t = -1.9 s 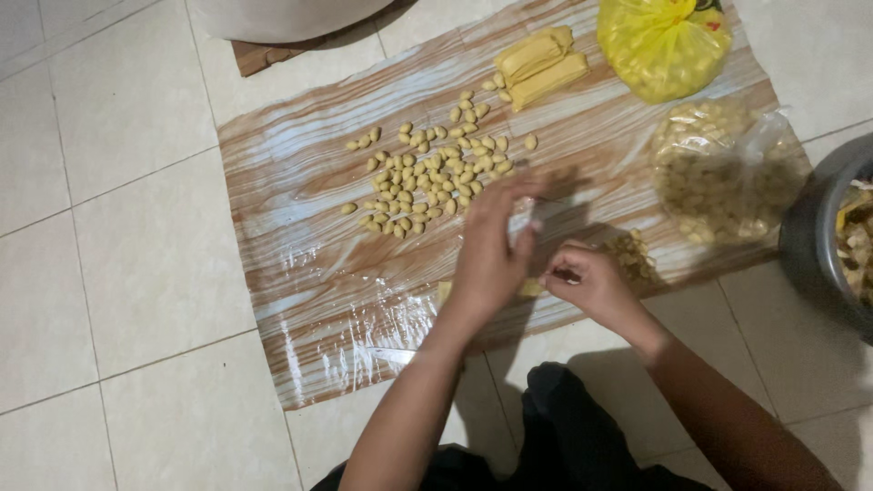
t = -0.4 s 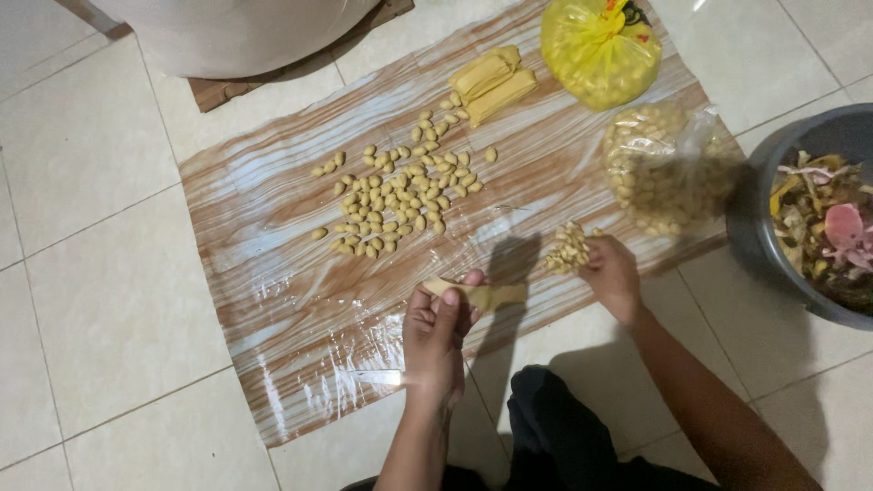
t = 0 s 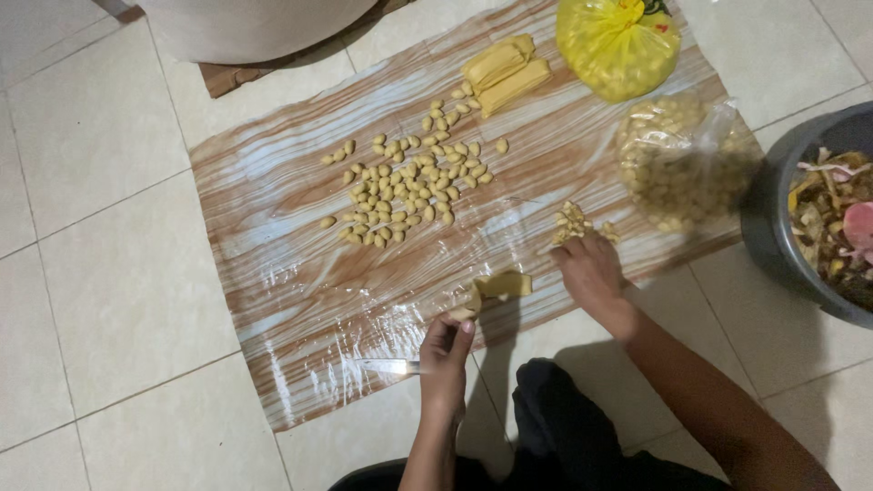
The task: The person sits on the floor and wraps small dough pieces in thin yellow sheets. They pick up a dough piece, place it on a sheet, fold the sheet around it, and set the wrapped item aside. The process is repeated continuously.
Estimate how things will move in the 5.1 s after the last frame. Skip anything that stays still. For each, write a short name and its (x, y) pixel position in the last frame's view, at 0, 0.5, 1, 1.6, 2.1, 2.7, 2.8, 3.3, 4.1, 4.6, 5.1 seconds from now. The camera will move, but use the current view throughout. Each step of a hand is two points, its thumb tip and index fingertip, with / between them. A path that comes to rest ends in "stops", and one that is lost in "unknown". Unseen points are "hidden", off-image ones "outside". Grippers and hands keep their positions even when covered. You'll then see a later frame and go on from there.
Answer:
thin yellow dough strip: (488, 291) (497, 294) (497, 311) (497, 323) (495, 321) (502, 321) (506, 302) (516, 298) (495, 302) (485, 304) (494, 313)
left hand: (469, 324)/(470, 327) (499, 336)/(490, 324) (516, 332)/(502, 324) (490, 336)/(491, 320) (488, 340)/(491, 327) (495, 320)/(488, 304) (501, 324)/(496, 313) (503, 242)/(509, 213) (480, 322)/(474, 318) (482, 310)/(472, 295) (485, 315)/(478, 300)
right hand: (564, 260)/(554, 253) (556, 275)/(546, 267) (515, 309)/(512, 306) (497, 357)/(489, 333) (499, 343)/(498, 329) (509, 340)/(498, 317) (510, 335)/(508, 321) (530, 290)/(528, 285) (563, 260)/(555, 255) (500, 316)/(497, 303) (491, 343)/(486, 309)

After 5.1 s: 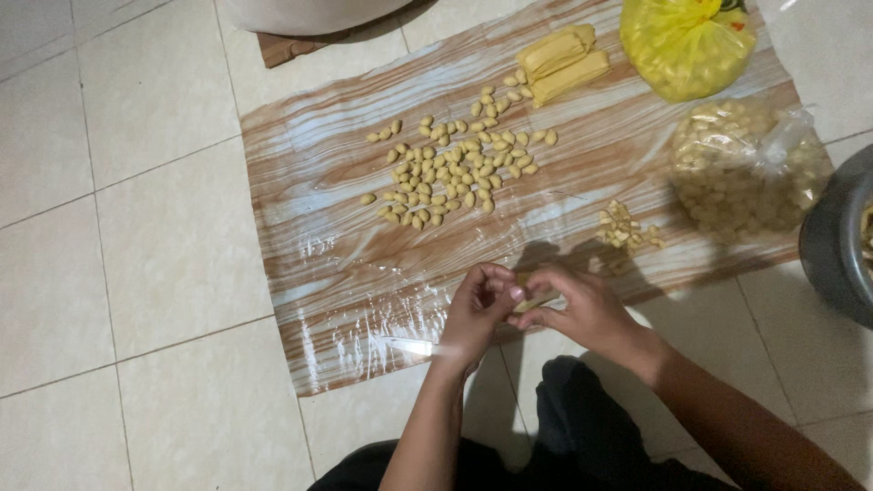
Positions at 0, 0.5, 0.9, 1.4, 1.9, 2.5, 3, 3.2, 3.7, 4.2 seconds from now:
thin yellow dough strip: (524, 293) (521, 292) (525, 298) (540, 282) (541, 267) (518, 280) (523, 282) (526, 300) (522, 307) (521, 300)
left hand: (519, 291)/(511, 277) (524, 300)/(526, 281) (518, 289)/(510, 273) (539, 266)/(534, 263) (550, 278)/(554, 275) (516, 304)/(511, 292) (515, 284)/(509, 276) (527, 306)/(528, 294) (527, 319)/(517, 307) (514, 297)/(507, 271)
right hand: (521, 320)/(519, 286) (534, 305)/(524, 282) (533, 307)/(522, 282) (544, 278)/(546, 274) (598, 224)/(590, 211) (566, 258)/(566, 255) (527, 296)/(530, 277) (530, 307)/(520, 282) (526, 317)/(525, 307) (531, 311)/(520, 289)

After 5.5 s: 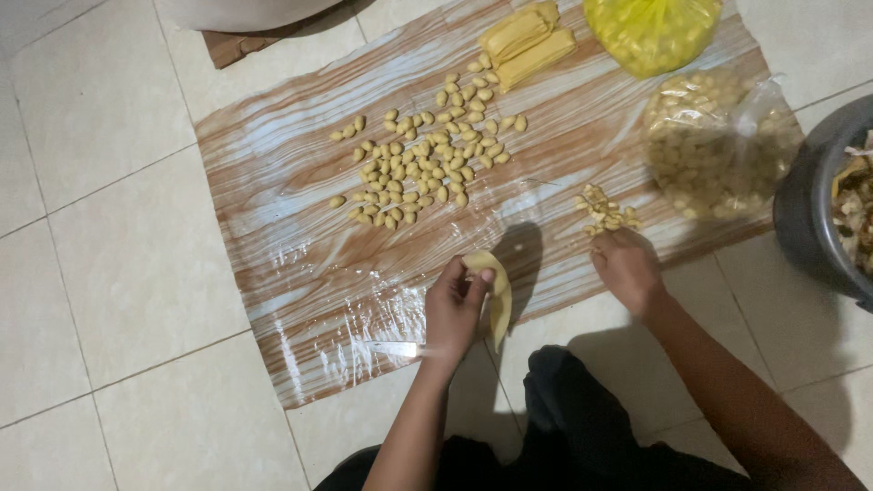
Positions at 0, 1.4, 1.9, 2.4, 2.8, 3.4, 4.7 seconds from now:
thin yellow dough strip: (496, 286) (520, 292) (517, 303) (529, 306) (543, 252) (501, 280) (524, 286)
left hand: (492, 275)/(487, 270) (520, 312)/(520, 298) (512, 296)/(508, 269) (530, 300)/(529, 294) (545, 254)/(547, 223) (506, 291)/(504, 284) (533, 301)/(521, 272)
right hand: (595, 251)/(597, 250) (531, 309)/(529, 299) (525, 322)/(510, 293) (538, 311)/(538, 302) (566, 256)/(562, 246) (582, 261)/(580, 255) (535, 298)/(542, 270)

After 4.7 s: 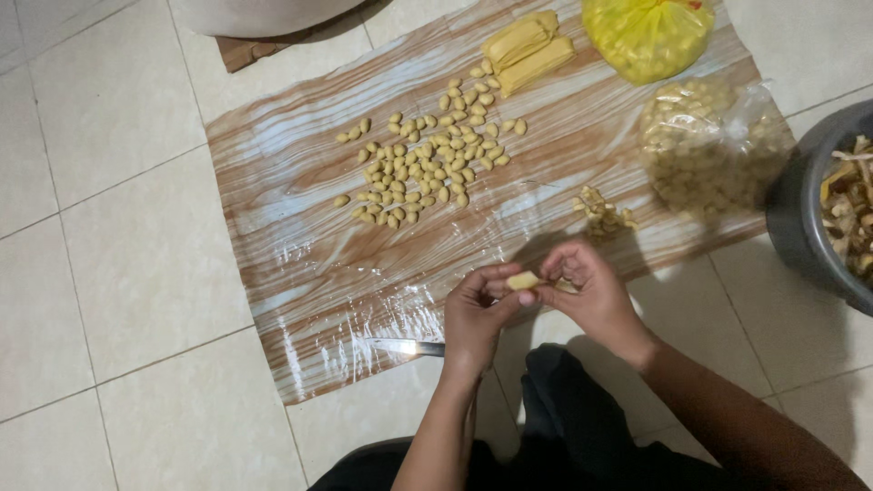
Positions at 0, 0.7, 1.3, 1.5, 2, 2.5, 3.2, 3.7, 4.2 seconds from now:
thin yellow dough strip: (522, 281) (532, 306) (526, 292) (521, 296) (528, 307) (526, 295) (546, 278) (504, 310) (520, 289)
left hand: (531, 295)/(519, 268) (532, 307)/(527, 299) (522, 301)/(518, 281) (515, 290)/(516, 277) (529, 301)/(523, 289) (521, 287)/(528, 277) (559, 294)/(556, 271) (505, 311)/(504, 309) (516, 286)/(504, 280)
right hand: (533, 293)/(540, 266) (536, 315)/(537, 302) (536, 301)/(541, 283) (536, 307)/(523, 275) (541, 312)/(541, 298) (540, 311)/(541, 304) (561, 291)/(556, 278) (591, 250)/(576, 249) (532, 297)/(527, 288)

